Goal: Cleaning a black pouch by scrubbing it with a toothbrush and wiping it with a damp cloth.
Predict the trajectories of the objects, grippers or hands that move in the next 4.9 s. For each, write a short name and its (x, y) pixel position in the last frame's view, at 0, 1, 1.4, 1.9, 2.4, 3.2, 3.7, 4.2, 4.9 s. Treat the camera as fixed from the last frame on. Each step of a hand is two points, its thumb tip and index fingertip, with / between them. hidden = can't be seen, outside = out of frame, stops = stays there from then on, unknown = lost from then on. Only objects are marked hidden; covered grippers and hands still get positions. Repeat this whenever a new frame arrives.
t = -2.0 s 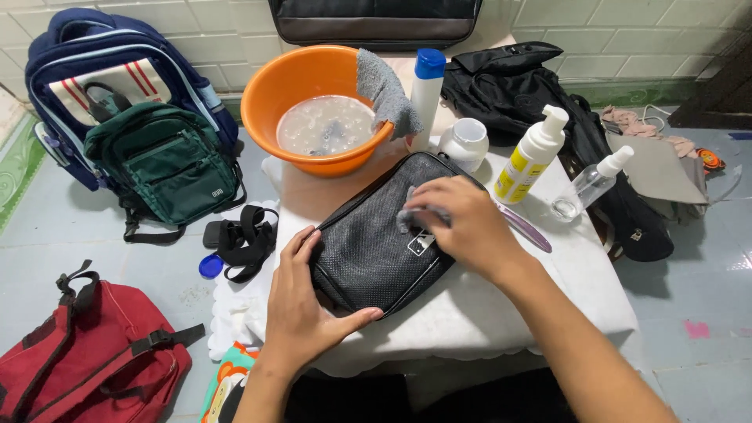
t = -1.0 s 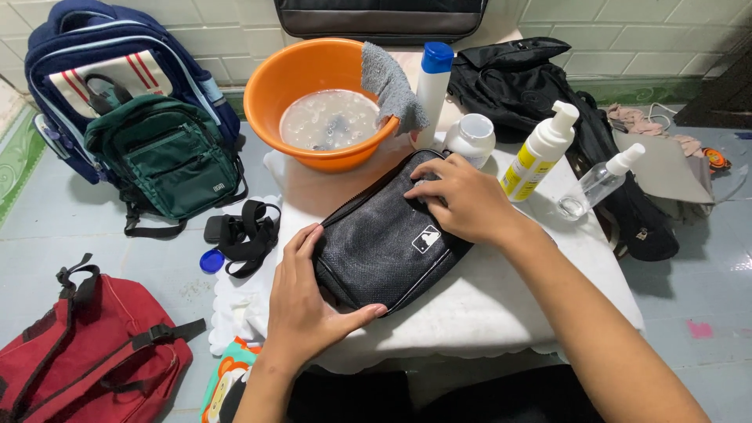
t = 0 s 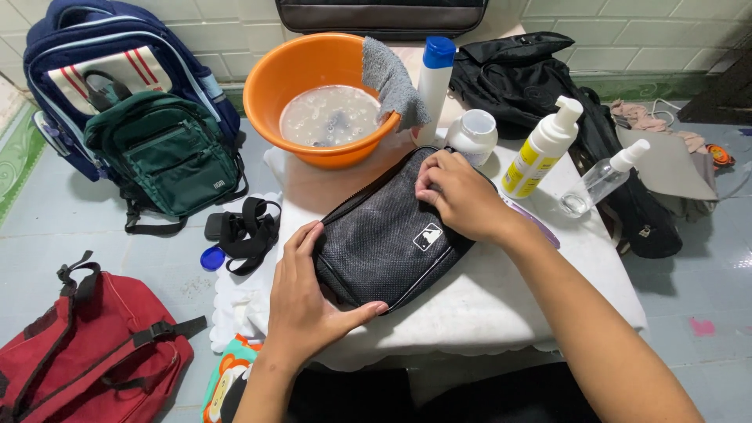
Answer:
small grey and pink cloth: hidden (461, 204) (461, 216) (502, 211) (493, 173) (362, 244) (398, 283) (427, 197) (449, 229)
right hand: (424, 195)/(426, 197) (454, 177)/(448, 164) (457, 200)/(455, 179) (524, 163)/(515, 203) (486, 163)/(492, 134) (355, 272)/(345, 235) (428, 287)/(390, 274) (450, 209)/(432, 176) (487, 236)/(447, 214)

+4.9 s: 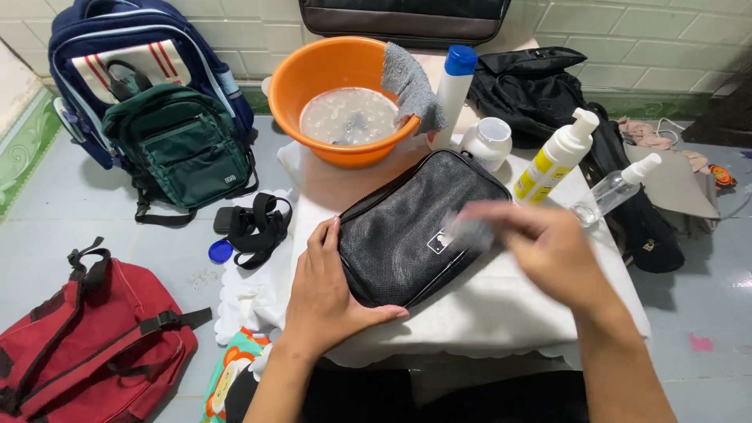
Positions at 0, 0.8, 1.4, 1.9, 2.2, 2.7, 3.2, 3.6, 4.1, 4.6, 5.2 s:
small grey and pink cloth: (470, 233) (388, 301) (470, 277) (441, 196) (348, 77) (337, 115) stops
small grey and pink cloth: (355, 125) (355, 125) (355, 125) (355, 125) (355, 125) (347, 120) (338, 115) (335, 115) (337, 115) (338, 115) (332, 110)
left hand: (405, 315)/(334, 219) (396, 314)/(333, 221) (406, 319)/(334, 219) (402, 315)/(326, 219) (404, 313)/(326, 218) (403, 313)/(322, 219) (401, 311)/(318, 218) (400, 311)/(316, 219) (402, 312)/(319, 217) (402, 310)/(322, 219) (403, 308)/(326, 217)
right hand: (507, 241)/(469, 217) (403, 305)/(384, 289) (492, 263)/(468, 240) (446, 207)/(425, 195) (352, 49)/(356, 77) (362, 150)/(361, 117) (346, 93)/(345, 94) (322, 85)/(337, 104) (349, 148)/(366, 150) (325, 136)/(346, 130) (326, 102)/(353, 123)

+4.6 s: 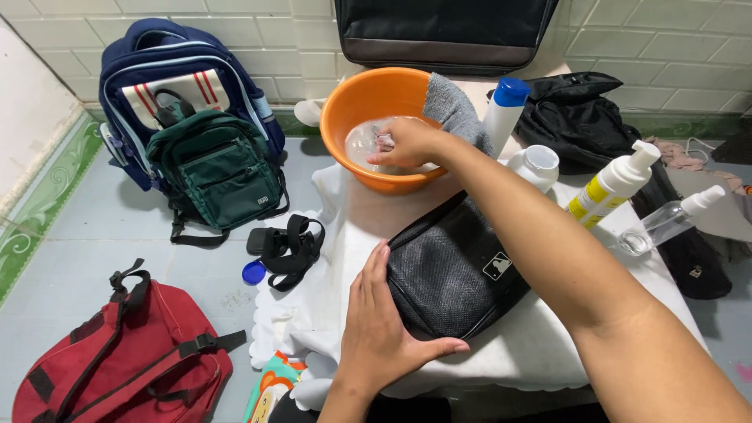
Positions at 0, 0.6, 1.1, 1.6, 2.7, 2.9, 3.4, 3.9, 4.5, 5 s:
small grey and pink cloth: (387, 142) (381, 138) (381, 136) (402, 120) hidden hidden (414, 96) (522, 205) (507, 246) (450, 309)
left hand: (466, 345)/(383, 250) (468, 343)/(387, 248) (468, 344)/(390, 249) (468, 346)/(390, 251) (470, 349)/(391, 252) (469, 350)/(389, 251) (467, 347)/(389, 252) (463, 349)/(389, 249) (470, 347)/(400, 249) (455, 334)/(402, 242)
right hand: (372, 163)/(391, 156) (374, 130)/(399, 150) (379, 122)/(396, 146) (386, 140)/(393, 137) (404, 121)/(401, 126) (405, 117)/(399, 119) (404, 97)/(402, 91) (525, 221)/(516, 180) (502, 265)/(486, 246) (473, 309)/(455, 281)

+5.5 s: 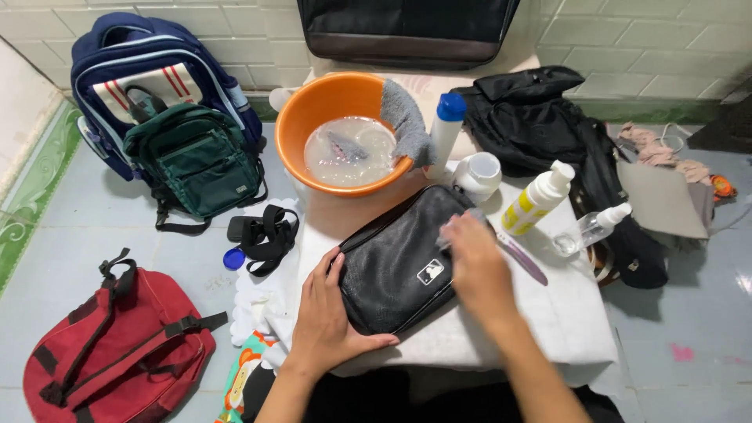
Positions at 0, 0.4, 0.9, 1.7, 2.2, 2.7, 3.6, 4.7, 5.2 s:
small grey and pink cloth: (456, 231) (393, 282) (436, 291) (411, 219) (421, 242) (387, 294) (374, 316) (478, 217) (389, 287)
left hand: (399, 340)/(338, 255) (393, 333)/(340, 254) (402, 335)/(338, 253) (402, 335)/(339, 256) (402, 335)/(336, 253) (401, 338)/(337, 254) (384, 329)/(344, 255) (401, 338)/(339, 254) (401, 338)/(338, 253)
right hand: (456, 251)/(443, 229) (382, 299)/(367, 279) (457, 279)/(468, 260) (413, 249)/(400, 223) (438, 271)/(420, 245) (401, 317)/(386, 294) (381, 329)/(370, 309) (480, 219)/(487, 208) (393, 287)/(387, 283)

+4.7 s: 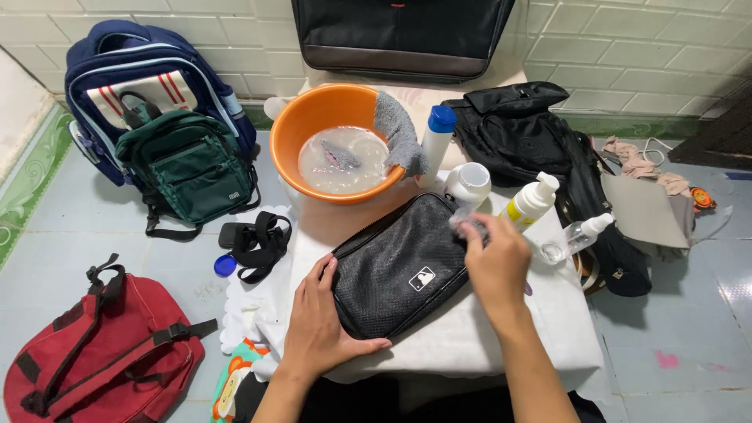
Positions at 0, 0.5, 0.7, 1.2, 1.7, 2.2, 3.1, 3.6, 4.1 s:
small grey and pink cloth: (465, 226) (378, 293) (428, 240) (437, 375) (506, 401) (514, 404) (465, 352) (381, 306) (393, 295)
left hand: (389, 343)/(330, 260) (389, 344)/(329, 259) (390, 342)/(330, 260) (392, 341)/(335, 260) (384, 312)/(378, 299) (382, 303)/(380, 305) (288, 373)/(257, 347) (395, 337)/(320, 273) (405, 344)/(324, 272)
right hand: (467, 228)/(474, 218) (382, 293)/(377, 289) (429, 233)/(435, 244) (438, 358)/(427, 368) (518, 388)/(499, 385) (527, 397)/(509, 391) (478, 354)/(467, 343) (384, 312)/(384, 302) (400, 299)/(396, 298)

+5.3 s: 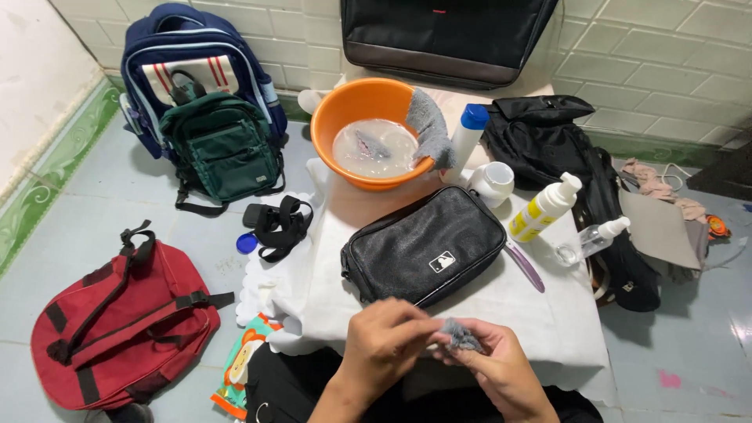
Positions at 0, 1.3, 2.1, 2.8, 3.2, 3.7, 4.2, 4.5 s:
small grey and pink cloth: (459, 338) (454, 191) (366, 247) (365, 247) (374, 240) (381, 239) (384, 238) (374, 246)
left hand: (435, 332)/(439, 325) (410, 320)/(347, 236) (408, 317)/(345, 234) (408, 319)/(345, 235) (409, 317)/(349, 234) (408, 320)/(343, 236) (409, 321)/(342, 238) (408, 321)/(337, 237)
right hand: (451, 354)/(438, 327) (463, 195)/(458, 185) (379, 257)/(369, 245) (376, 255)/(368, 246) (385, 246)/(381, 239) (397, 246)/(385, 239) (400, 245)/(391, 238) (386, 253)/(378, 244)

